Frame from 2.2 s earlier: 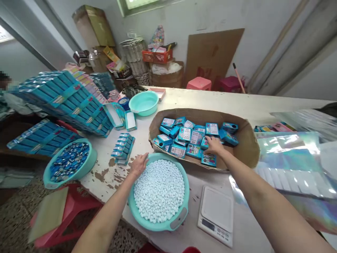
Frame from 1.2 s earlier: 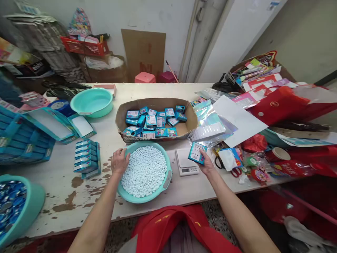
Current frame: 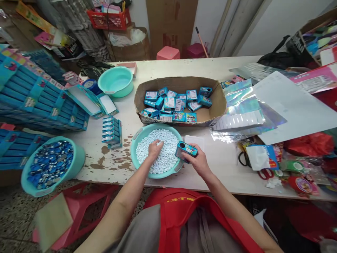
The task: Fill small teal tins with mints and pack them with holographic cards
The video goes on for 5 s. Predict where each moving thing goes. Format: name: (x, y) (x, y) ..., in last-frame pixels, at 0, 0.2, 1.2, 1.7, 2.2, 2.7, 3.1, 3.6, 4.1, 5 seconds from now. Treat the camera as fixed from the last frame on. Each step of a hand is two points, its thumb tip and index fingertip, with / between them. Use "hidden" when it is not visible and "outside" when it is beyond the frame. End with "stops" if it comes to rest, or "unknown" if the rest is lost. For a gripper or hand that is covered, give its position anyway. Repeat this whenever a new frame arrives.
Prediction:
small teal mint tin: (186, 151) (172, 150) (165, 148) (166, 151) (165, 150) (177, 149) (172, 149) (164, 150) (167, 148) (168, 150)
left hand: (163, 142)/(162, 144) (156, 136)/(156, 139) (155, 133)/(156, 137) (156, 132)/(156, 135) (159, 134)/(160, 136) (171, 144)/(170, 140) (158, 137)/(157, 140) (151, 129)/(153, 134) (157, 129)/(157, 132) (165, 132)/(163, 135)
right hand: (182, 152)/(187, 146) (169, 154)/(171, 148) (163, 153)/(163, 147) (163, 154)/(163, 147) (160, 154)/(161, 147) (173, 152)/(177, 145) (171, 152)/(171, 146) (164, 153)/(163, 146) (164, 151)/(164, 145) (165, 153)/(166, 147)

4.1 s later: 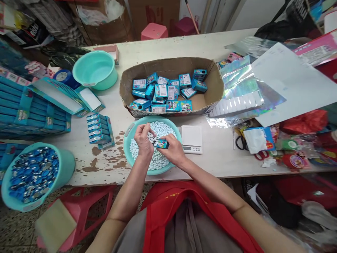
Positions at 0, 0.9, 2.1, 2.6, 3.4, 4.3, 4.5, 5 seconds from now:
small teal mint tin: (162, 144) (163, 147) (218, 157) (218, 158) (221, 156) (214, 146) (211, 143) (194, 139)
left hand: (149, 124)/(149, 128) (159, 127)/(156, 130) (196, 162)/(197, 159) (194, 160)/(196, 158) unknown
right hand: (160, 148)/(158, 141) (160, 150)/(161, 143) (220, 157)/(224, 152) (220, 158)/(223, 154) (223, 156)/(227, 152) (215, 147)/(219, 141) (211, 144)/(215, 138) (191, 141)/(195, 134)

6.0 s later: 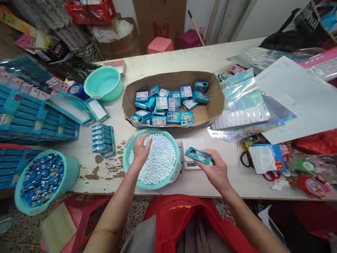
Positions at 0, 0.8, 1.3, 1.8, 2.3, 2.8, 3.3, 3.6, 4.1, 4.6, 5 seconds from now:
small teal mint tin: (198, 156) (200, 149) stops
small teal mint tin: (159, 120) (161, 128) (169, 162) (170, 187) (174, 173) (159, 161) (157, 159) (159, 158) (158, 156) (159, 157) (155, 161)
left hand: (152, 137)/(151, 134) (155, 125)/(155, 125) (161, 169)/(162, 156) (153, 164)/(147, 154) (155, 144)/(154, 143) (144, 148)/(145, 147) (143, 141)/(143, 145) (144, 140)/(145, 146) (145, 141)/(146, 144) (145, 139)/(146, 141) (144, 143)/(145, 145)
right hand: (195, 159)/(199, 153) (194, 162)/(200, 151) (171, 177)/(186, 158) (165, 193)/(171, 183) (169, 175)/(176, 167) (156, 164)/(158, 158) (155, 162)/(156, 156) (156, 163)/(157, 156) (155, 161)/(155, 155) (155, 161)/(155, 155) (152, 163)/(153, 157)

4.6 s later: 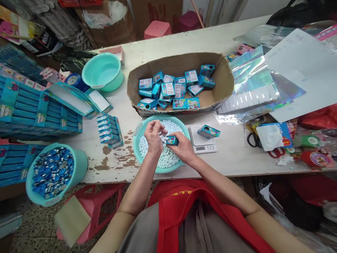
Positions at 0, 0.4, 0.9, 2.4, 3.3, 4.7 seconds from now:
small teal mint tin: (172, 141) (169, 144) (169, 142) (172, 144) (174, 144) (226, 158)
left hand: (159, 122)/(159, 124) (160, 124)/(160, 127) (155, 123)/(157, 124) (158, 126)/(157, 128) (163, 123)/(162, 127) (202, 110)/(200, 120)
right hand: (169, 145)/(168, 138) (167, 146)/(167, 140) (168, 147)/(170, 139) (170, 148)/(169, 142) (172, 147)/(172, 140) (223, 161)/(227, 155)

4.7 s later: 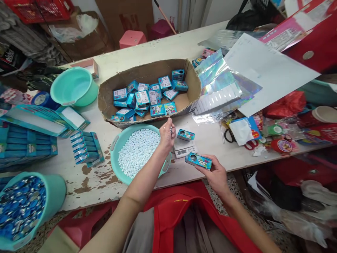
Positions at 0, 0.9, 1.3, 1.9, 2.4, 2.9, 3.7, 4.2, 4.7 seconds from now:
small teal mint tin: (185, 135) (185, 135) (185, 135) (185, 135) (185, 135) (185, 135) (185, 135) (97, 152) (103, 161)
small teal mint tin: (199, 161) (216, 156) (215, 160) (216, 158) (216, 156) (217, 157) (213, 152) (185, 135) (184, 134)
left hand: (170, 117)/(171, 127) (173, 111)/(174, 119) (164, 131)/(164, 134) (185, 134)/(184, 133) (182, 124)/(178, 127) (188, 133)/(187, 135) (183, 138)/(181, 136) (92, 158)/(90, 159) (102, 158)/(104, 162)
right hand: (196, 165)/(200, 157) (215, 158)/(220, 152) (213, 161)/(218, 156) (214, 160)/(219, 155) (214, 157)/(219, 152) (216, 158)/(220, 154) (213, 153)/(217, 149) (181, 137)/(185, 131) (212, 145)/(214, 142)

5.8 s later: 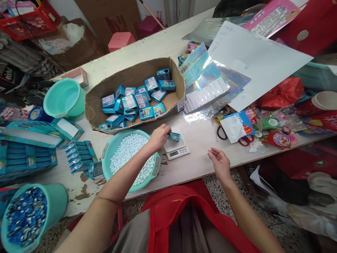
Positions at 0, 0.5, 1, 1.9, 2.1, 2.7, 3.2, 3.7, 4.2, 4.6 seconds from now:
small teal mint tin: (174, 136) (174, 136) (174, 136) (174, 137) (173, 136) (173, 136) (173, 136) (173, 136) (173, 136) (137, 132)
left hand: (167, 134)/(171, 132) (140, 155)/(142, 153) (137, 152)/(136, 153) (128, 149)/(131, 149) (140, 142)/(140, 147) (165, 135)/(170, 134) (160, 128)/(159, 127) (159, 139)/(159, 137) (167, 139)/(168, 139) (126, 144)/(128, 142)
right hand: (208, 152)/(211, 149) (202, 154)/(205, 150) (198, 155)/(201, 152) (176, 144)/(181, 133) (182, 146)/(188, 137) (197, 146)/(201, 142) (197, 146)/(200, 142) (194, 147)/(197, 143) (197, 146)/(200, 144) (179, 129)/(182, 122)

